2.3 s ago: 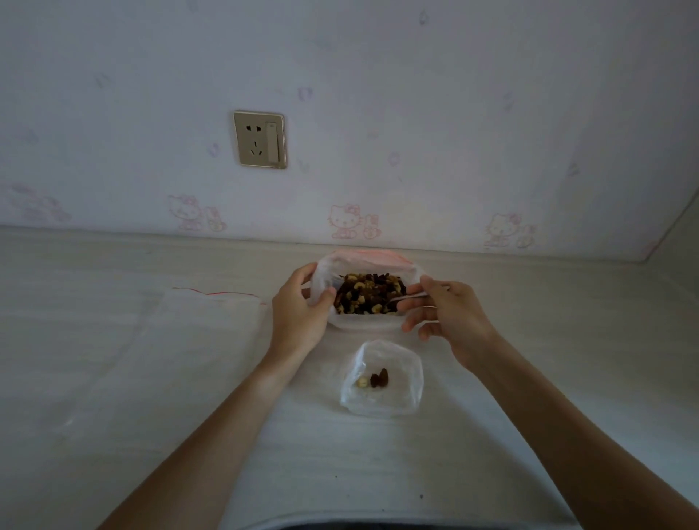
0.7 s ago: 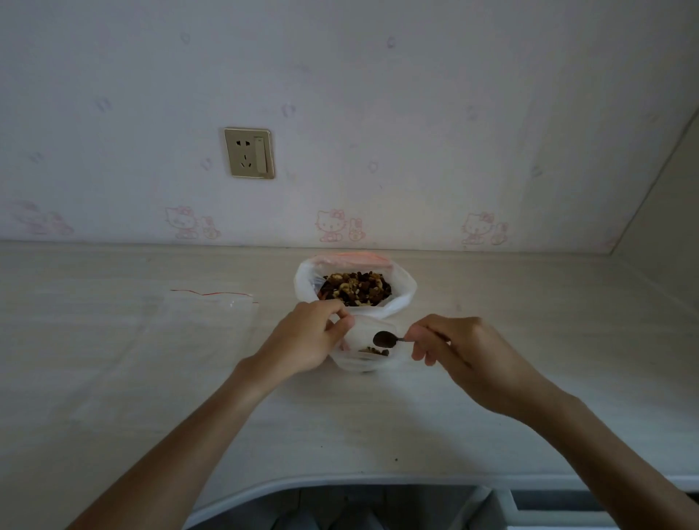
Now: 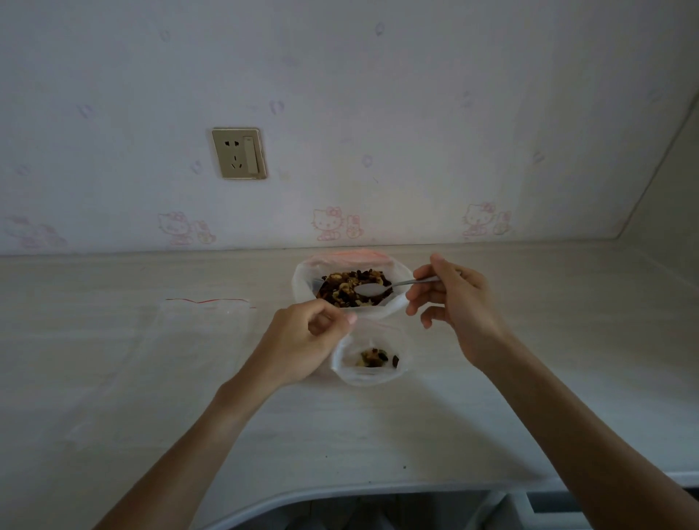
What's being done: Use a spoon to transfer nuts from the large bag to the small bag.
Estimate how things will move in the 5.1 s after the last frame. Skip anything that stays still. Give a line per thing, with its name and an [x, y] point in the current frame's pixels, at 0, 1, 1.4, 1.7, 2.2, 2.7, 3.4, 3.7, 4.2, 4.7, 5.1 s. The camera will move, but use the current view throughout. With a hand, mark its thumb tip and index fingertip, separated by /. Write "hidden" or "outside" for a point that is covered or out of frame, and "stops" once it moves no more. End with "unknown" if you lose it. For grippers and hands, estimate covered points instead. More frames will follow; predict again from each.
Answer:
metal spoon: [402, 283] [392, 291] [392, 289] [398, 282] [411, 289] [387, 336] [396, 281] [397, 280] [392, 292] [387, 293] [388, 286]
small clear plastic bag: [371, 354] [371, 354] [371, 354] [371, 354] [370, 353] [361, 341] [358, 346] stops
left hand: [352, 316]/[347, 324] [322, 294]/[307, 278] [321, 288]/[307, 273] [316, 294]/[299, 295] [352, 328]/[343, 346] [340, 316]/[336, 338] [320, 295]/[313, 316] [318, 275]/[292, 289] [333, 304]/[313, 275] [333, 296]/[312, 270] [321, 283]/[305, 272]
right hand: [432, 256]/[413, 280] [413, 266]/[398, 289] [419, 267]/[403, 288] [428, 259]/[411, 282] [449, 260]/[431, 287] [404, 312]/[399, 343] [426, 251]/[408, 279] [418, 241]/[406, 277] [414, 261]/[400, 288] [409, 272]/[395, 290] [413, 268]/[397, 287]

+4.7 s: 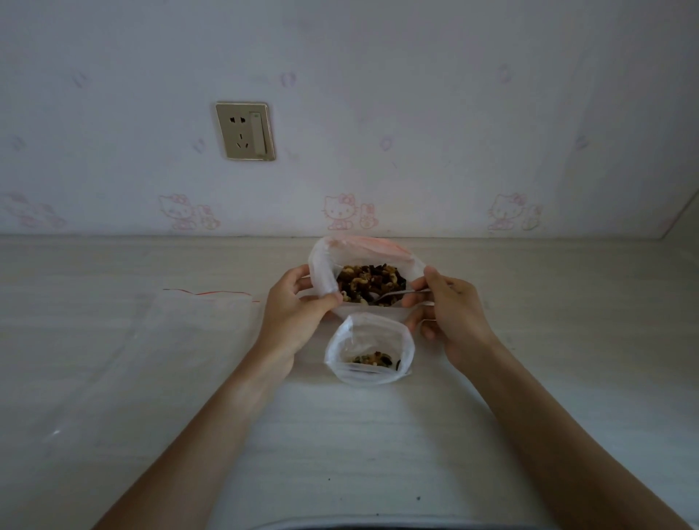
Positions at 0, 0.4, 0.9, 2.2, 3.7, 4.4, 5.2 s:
metal spoon: [403, 292] [404, 285] [429, 289] [424, 282] [400, 292] [424, 288] [410, 341]
left hand: [342, 294]/[321, 264] [330, 279]/[313, 266] [351, 322]/[345, 331] [325, 278]/[308, 303] [339, 296]/[332, 291] [345, 324]/[342, 333] [344, 318]/[346, 332]
right hand: [429, 270]/[412, 290] [433, 266]/[415, 287] [469, 256]/[454, 288] [455, 250]/[435, 283] [431, 265]/[412, 291] [467, 252]/[448, 287] [422, 319]/[422, 349]

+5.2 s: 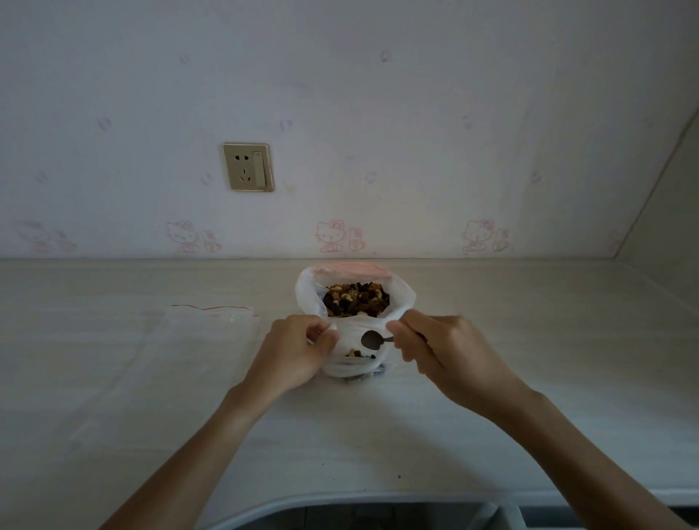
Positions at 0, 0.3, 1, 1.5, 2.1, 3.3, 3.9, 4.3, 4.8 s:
metal spoon: [389, 340] [400, 307] [386, 296] [380, 307] [375, 307] [394, 295] [376, 331] [392, 295] [389, 301]
left hand: [335, 327]/[337, 340] [320, 309]/[313, 334] [320, 311]/[313, 303] [330, 325]/[318, 298] [328, 315]/[317, 293] [337, 335]/[330, 345] [330, 330]/[324, 345] [316, 296]/[301, 317] [333, 329]/[322, 308]
right hand: [398, 321]/[399, 347] [437, 275]/[423, 309] [415, 263]/[399, 295] [404, 274]/[393, 302] [385, 290]/[378, 305] [430, 277]/[419, 296] [397, 313]/[390, 339] [413, 270]/[400, 293] [410, 278]/[398, 295]

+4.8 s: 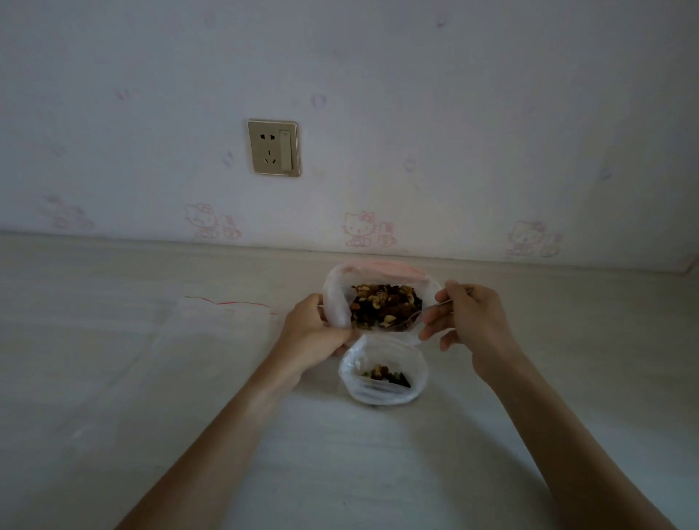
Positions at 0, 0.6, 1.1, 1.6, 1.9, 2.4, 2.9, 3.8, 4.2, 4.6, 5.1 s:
metal spoon: [425, 309] [414, 312] [408, 311] [421, 303] [439, 302] [427, 363] [398, 378] [423, 305] [408, 314] stops
left hand: [358, 336]/[348, 311] [361, 327]/[347, 293] [358, 310]/[345, 293] [334, 291]/[316, 303] [347, 313]/[338, 346] [367, 350]/[363, 361] [355, 345]/[351, 354] [347, 291]/[319, 287] [347, 314]/[330, 291] [347, 313]/[330, 287] [339, 295]/[318, 288]
right hand: [452, 284]/[436, 303] [436, 291]/[421, 309] [432, 297]/[416, 310] [448, 286]/[431, 302] [480, 283]/[464, 303] [452, 333]/[436, 361] [418, 363]/[417, 394] [448, 280]/[435, 302] [428, 292]/[414, 310] [418, 295]/[405, 312] [434, 290]/[419, 308]

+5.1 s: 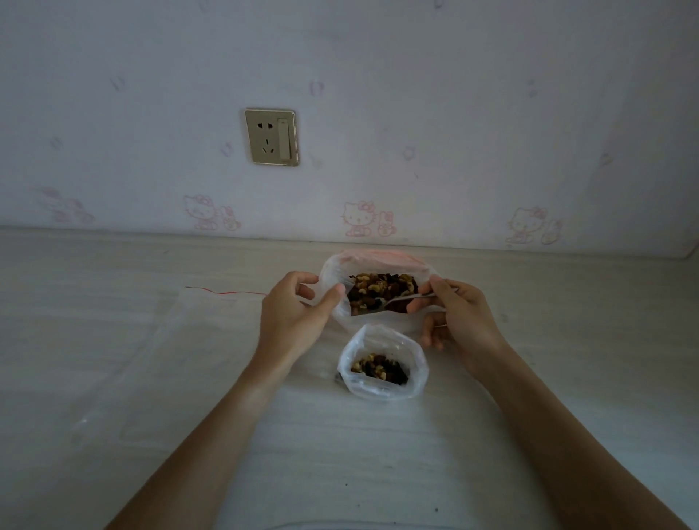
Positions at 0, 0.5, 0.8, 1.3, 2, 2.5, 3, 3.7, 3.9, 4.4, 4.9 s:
metal spoon: [405, 297] [426, 278] [446, 304] [445, 362] [439, 296] [421, 296] [408, 301] [402, 296] [406, 293] [444, 278] [430, 355]
left hand: [339, 283]/[319, 277] [374, 304]/[365, 312] [383, 335]/[377, 335] [389, 338]/[383, 340] [339, 283]/[320, 290] [342, 298]/[332, 289] [346, 295]/[335, 273] [342, 291]/[331, 276] [339, 289]/[325, 276] [381, 318]/[362, 329] [386, 332]/[381, 343]
right hand: [434, 278]/[419, 296] [460, 261]/[443, 279] [490, 275]/[474, 301] [461, 339]/[465, 377] [472, 266]/[456, 295] [438, 263]/[429, 290] [426, 278]/[415, 298] [423, 279]/[410, 294] [432, 273]/[418, 292] [480, 254]/[461, 278] [455, 321]/[444, 356]

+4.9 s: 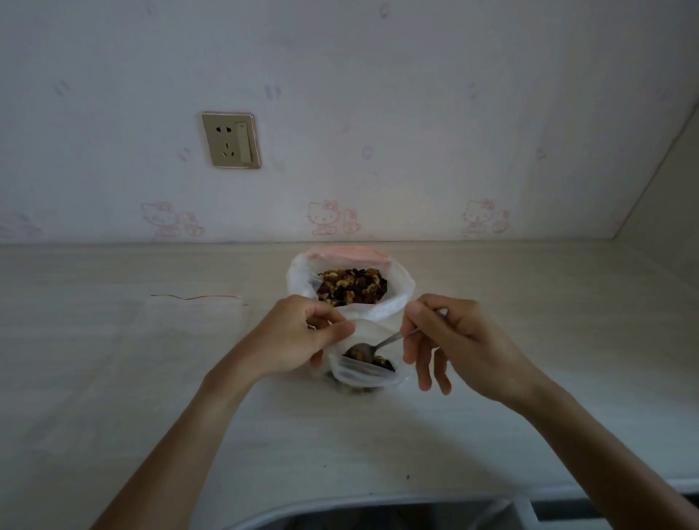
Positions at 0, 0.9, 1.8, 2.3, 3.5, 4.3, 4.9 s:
metal spoon: [393, 338] [387, 285] [371, 291] [377, 287] [419, 346] [377, 272] [368, 293]
left hand: [354, 322]/[350, 332] [306, 280]/[271, 285] [316, 294]/[300, 272] [315, 290]/[298, 272] [358, 327]/[355, 331] [315, 269]/[275, 268] [297, 295]/[292, 283]
right hand: [414, 305]/[406, 337] [413, 255]/[402, 278] [384, 276]/[370, 292] [398, 272]/[383, 286] [439, 334]/[426, 351] [403, 247]/[387, 268] [374, 268]/[366, 290]

